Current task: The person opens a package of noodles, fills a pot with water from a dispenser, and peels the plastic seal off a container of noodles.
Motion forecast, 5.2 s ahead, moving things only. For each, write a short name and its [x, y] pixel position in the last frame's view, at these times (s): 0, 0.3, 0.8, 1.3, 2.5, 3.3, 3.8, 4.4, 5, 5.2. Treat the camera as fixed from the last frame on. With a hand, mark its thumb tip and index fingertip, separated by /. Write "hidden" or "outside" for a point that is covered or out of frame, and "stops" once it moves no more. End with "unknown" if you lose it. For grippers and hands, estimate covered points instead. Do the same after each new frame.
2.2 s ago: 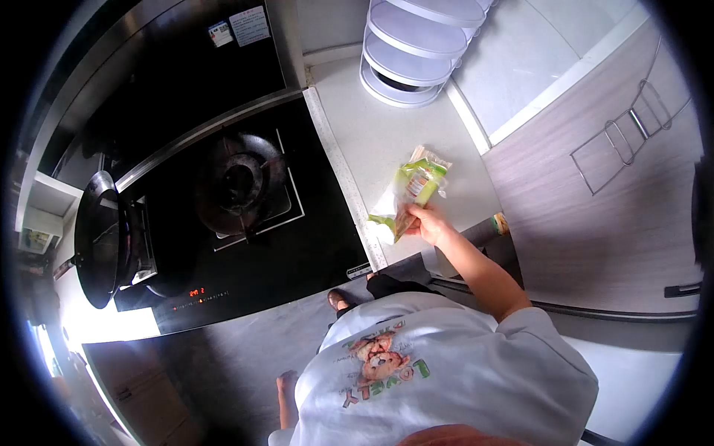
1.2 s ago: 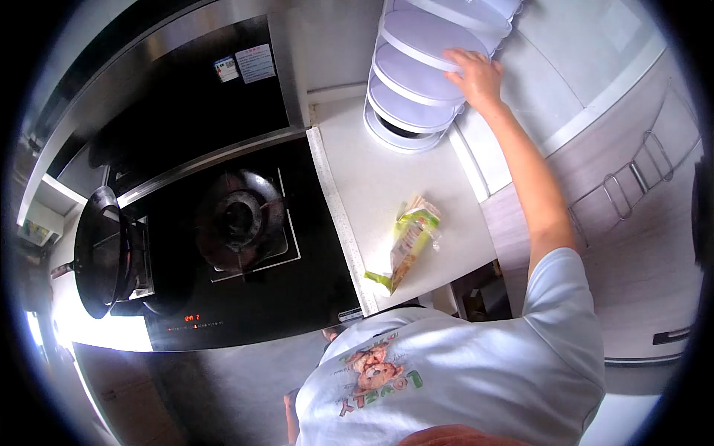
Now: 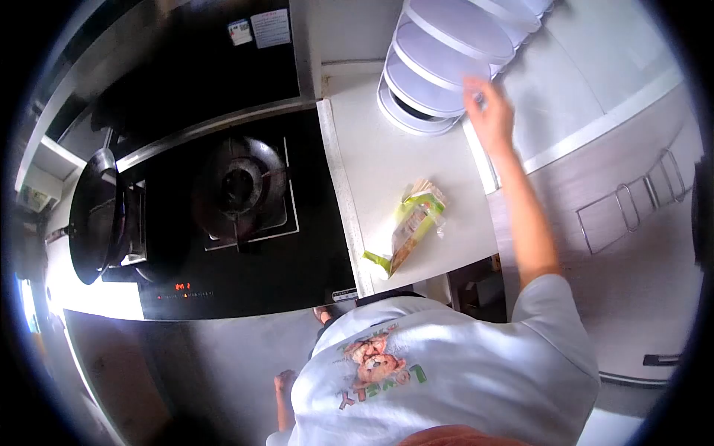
green and white noodle package: [411, 227] [411, 227] [411, 227] [411, 227] [411, 227] [411, 227] [406, 230] [383, 244] [320, 308] [305, 324]
left hand: [296, 372]/[298, 370] [293, 377]/[296, 376] [306, 382]/[308, 380] [309, 382]/[309, 379] [307, 378]/[305, 374] [286, 356]/[290, 352] [394, 239]/[384, 222] [398, 261]/[393, 239] [323, 339]/[322, 311] [306, 359]/[307, 328]
right hand: [460, 96]/[462, 82] [426, 125]/[420, 128] [426, 119]/[421, 117] [423, 132]/[421, 131] [433, 118]/[431, 116] [437, 219]/[438, 229] [428, 227]/[425, 228] [407, 234]/[405, 235] [272, 314]/[264, 280] [247, 335]/[240, 309]

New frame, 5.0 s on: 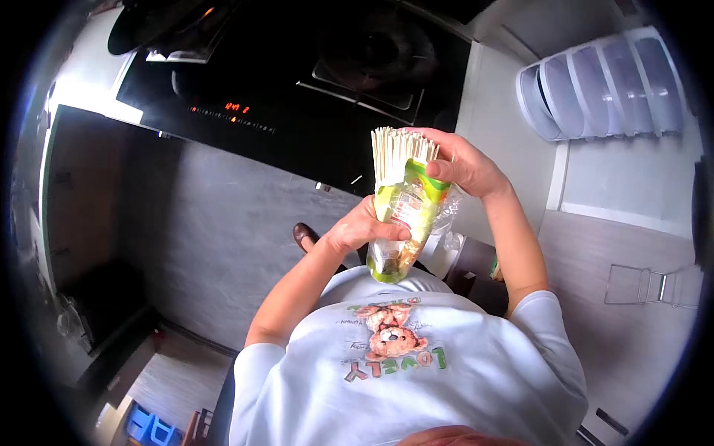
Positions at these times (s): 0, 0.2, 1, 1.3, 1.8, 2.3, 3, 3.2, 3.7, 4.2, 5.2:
green and white noodle package: [405, 206] [380, 214] [276, 221] [247, 236] [237, 231] [225, 238] [184, 231] [176, 231] [157, 215] [132, 199] [146, 143]
left hand: [408, 237]/[417, 208] [378, 251]/[394, 217] [277, 249]/[283, 215] [247, 260]/[249, 224] [231, 254]/[236, 225] [215, 262]/[217, 235] [170, 261]/[170, 240] [158, 255]/[160, 235] [135, 235]/[139, 214] [114, 214]/[121, 196] [122, 141]/[133, 130]
right hand: [429, 166]/[399, 135] [369, 175]/[344, 149] [364, 186]/[362, 173] [353, 193]/[356, 179] [355, 197]/[359, 195] [322, 188]/[329, 190] [107, 198]/[110, 197] [105, 207]/[109, 206] [97, 184]/[97, 176] [98, 163]/[103, 164] [117, 127]/[128, 124]

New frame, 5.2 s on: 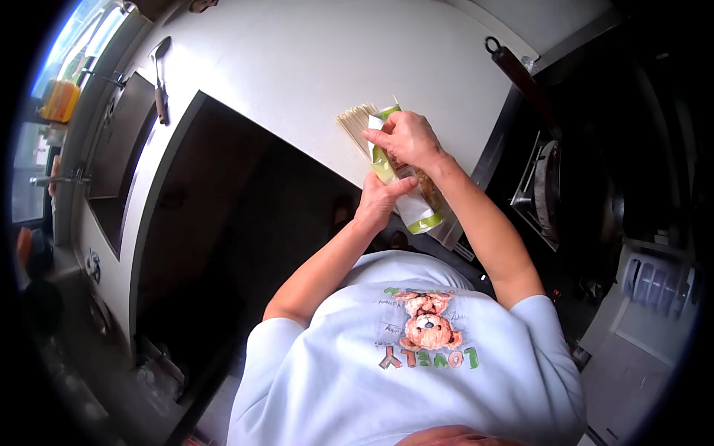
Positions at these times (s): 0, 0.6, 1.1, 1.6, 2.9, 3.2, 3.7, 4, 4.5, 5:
green and white noodle package: [398, 169] [381, 142] [382, 137] [388, 140] [391, 142] [387, 141] [389, 143] [389, 143] [393, 144] [395, 147]
left hand: [416, 180]/[406, 156] [339, 139]/[345, 138] [371, 97]/[379, 99] [374, 96]/[380, 100] stops
right hand: [367, 133]/[386, 136] [378, 120]/[383, 127] [392, 112]/[393, 115] [402, 110]/[401, 112] [403, 105]/[404, 109] [369, 91]/[390, 87] [382, 99]/[396, 101] [385, 105]/[393, 104] [395, 99]/[398, 100] [394, 104]/[397, 107]

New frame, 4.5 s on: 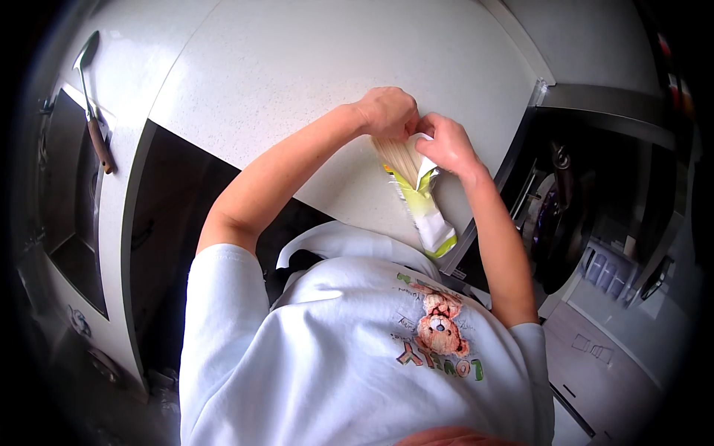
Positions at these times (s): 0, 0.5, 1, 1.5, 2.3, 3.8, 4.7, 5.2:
left hand: [398, 133]/[405, 135] [399, 133]/[403, 132] [399, 133]/[401, 130] [398, 132]/[401, 130] [398, 132]/[400, 132] [399, 138]/[404, 140] [399, 127]/[412, 125] [409, 127]/[418, 124]

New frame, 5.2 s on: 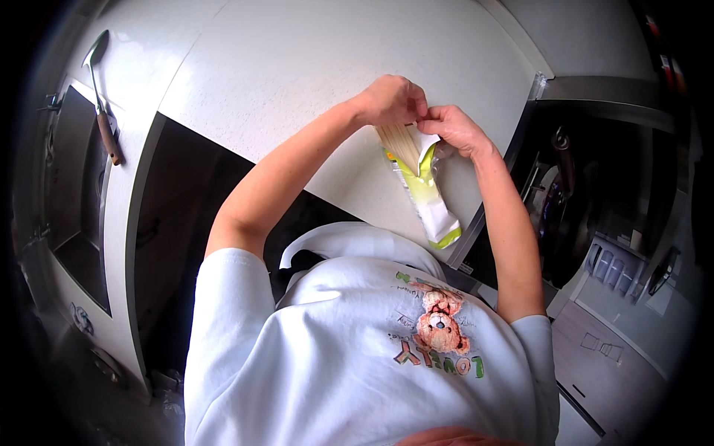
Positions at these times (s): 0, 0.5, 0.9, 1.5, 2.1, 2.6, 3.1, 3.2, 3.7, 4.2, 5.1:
green and white noodle package: [421, 182] [419, 182] [413, 198] [413, 198] [413, 198] hidden hidden hidden hidden hidden hidden
left hand: [413, 119]/[421, 117] [363, 113]/[374, 106] [280, 224]/[284, 219] [320, 325]/[318, 321] [311, 391]/[308, 389] [295, 400]/[294, 398] [303, 411]/[304, 410] [290, 420]/[289, 419] [251, 427]/[250, 426] [233, 431]/[233, 430] [199, 435]/[199, 434]
right hand: [419, 125]/[415, 125] [418, 117]/[417, 125] [433, 98]/[433, 95] [334, 334]/[330, 333] [294, 411]/[294, 409] [263, 425]/[263, 422] [256, 437]/[255, 435] [251, 440]/[250, 437] [224, 441]/[224, 440] [203, 441]/[203, 438] [165, 428]/[164, 426]

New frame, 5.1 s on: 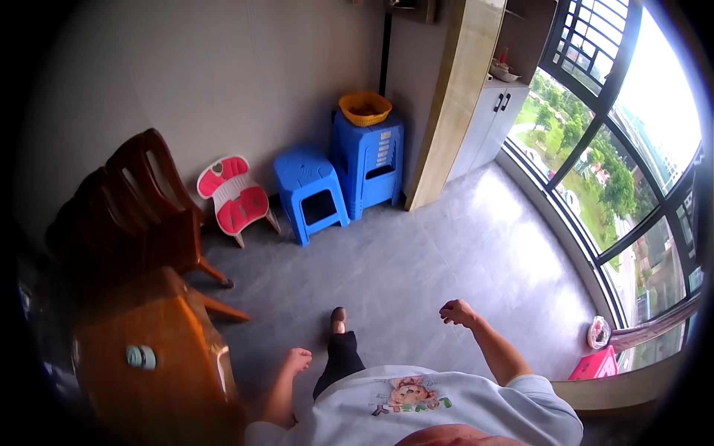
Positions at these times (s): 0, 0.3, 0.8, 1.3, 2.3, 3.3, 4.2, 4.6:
left hand: [310, 358]/[311, 354] [301, 247]/[302, 245] [356, 115]/[358, 112] [368, 34]/[373, 22] [376, 4]/outside stops
right hand: [442, 314]/[442, 316] [436, 283]/[436, 288] [447, 238]/[447, 243] [440, 184]/[440, 189] [465, 97]/[465, 99] outside outside outside

